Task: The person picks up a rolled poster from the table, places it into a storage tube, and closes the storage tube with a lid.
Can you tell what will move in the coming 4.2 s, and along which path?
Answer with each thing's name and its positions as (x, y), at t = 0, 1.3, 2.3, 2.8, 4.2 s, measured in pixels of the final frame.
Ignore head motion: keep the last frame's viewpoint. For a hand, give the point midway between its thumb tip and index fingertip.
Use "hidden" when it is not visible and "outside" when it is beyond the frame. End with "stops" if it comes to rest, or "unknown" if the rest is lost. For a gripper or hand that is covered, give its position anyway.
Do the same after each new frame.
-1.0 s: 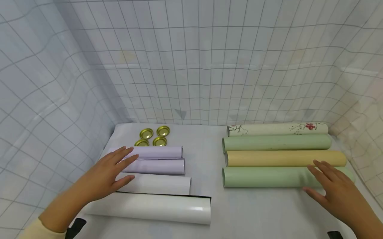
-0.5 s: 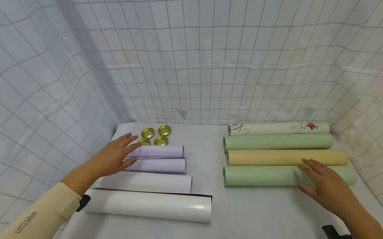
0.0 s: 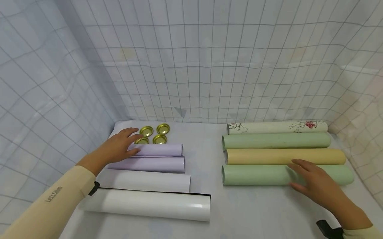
lavender rolled poster: (147, 150) (147, 150) (146, 149) (140, 145) (142, 147)
light green storage tube: (288, 175) (288, 175) (288, 175) (292, 178) (302, 174)
left hand: (136, 144) (142, 149) (142, 148) (139, 144) (141, 147)
right hand: (279, 175) (276, 176) (276, 176) (279, 179) (291, 176)

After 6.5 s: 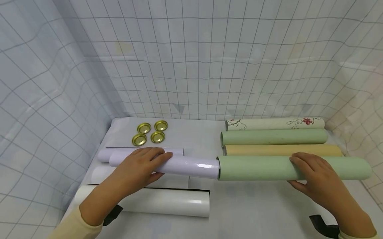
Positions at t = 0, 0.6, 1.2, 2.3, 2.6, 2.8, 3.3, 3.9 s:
lavender rolled poster: (165, 164) (166, 164) (168, 163) (182, 163) (184, 162) (185, 162) (186, 162) (184, 166)
light green storage tube: (294, 168) (294, 169) (295, 169) (292, 170) (291, 170) (290, 170) (288, 168) (281, 167)
left hand: (160, 165) (161, 165) (165, 165) (178, 165) (182, 165) (182, 165) (184, 165) (181, 168)
right hand: (284, 170) (283, 171) (283, 172) (280, 172) (279, 172) (278, 171) (275, 170) (269, 169)

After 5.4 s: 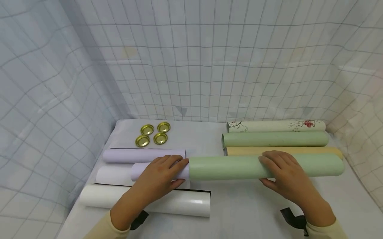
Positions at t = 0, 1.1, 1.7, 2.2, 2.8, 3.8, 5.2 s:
light green storage tube: (267, 167) (268, 171) (270, 170) (273, 170) (274, 171) (270, 171) (263, 172)
left hand: (180, 170) (176, 174) (150, 171) (141, 169) (144, 169) (152, 171) (175, 175)
right hand: (254, 168) (253, 174) (256, 171) (261, 172) (261, 172) (258, 173) (252, 173)

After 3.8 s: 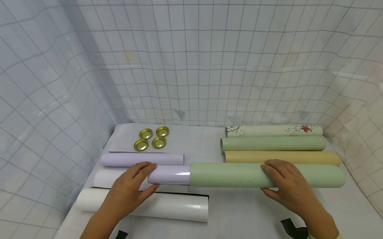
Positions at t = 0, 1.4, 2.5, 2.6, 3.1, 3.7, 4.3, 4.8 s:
light green storage tube: (267, 175) (261, 176) (260, 176) (260, 176) (260, 177) (262, 178) stops
left hand: (151, 175) (173, 179) (179, 180) (179, 180) (170, 175) (152, 156) (132, 141) (141, 144)

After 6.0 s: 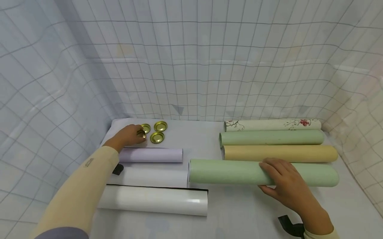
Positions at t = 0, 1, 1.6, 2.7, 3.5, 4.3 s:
gold metal lid: (141, 134) (156, 151) (168, 167) (182, 173) stops
left hand: (139, 135) (156, 150) (168, 167) (183, 172) (182, 172) (178, 173)

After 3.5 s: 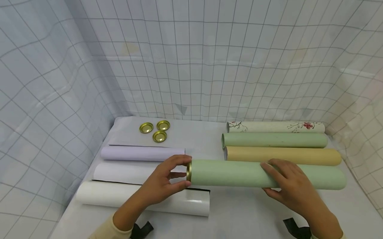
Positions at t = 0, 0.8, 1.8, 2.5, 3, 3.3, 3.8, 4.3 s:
light green storage tube: (268, 175) (266, 176) (270, 178) (268, 177) (266, 176) (265, 176) (265, 178) (277, 178)
gold metal lid: (189, 172) (186, 172) (184, 174) (184, 173) (185, 174) (186, 174) (192, 176) (211, 173)
left hand: (185, 172) (181, 173) (180, 175) (179, 176) (181, 176) (182, 176) (184, 177) (172, 174)
right hand: (256, 176) (253, 175) (255, 177) (254, 177) (253, 176) (253, 176) (254, 179) (266, 178)

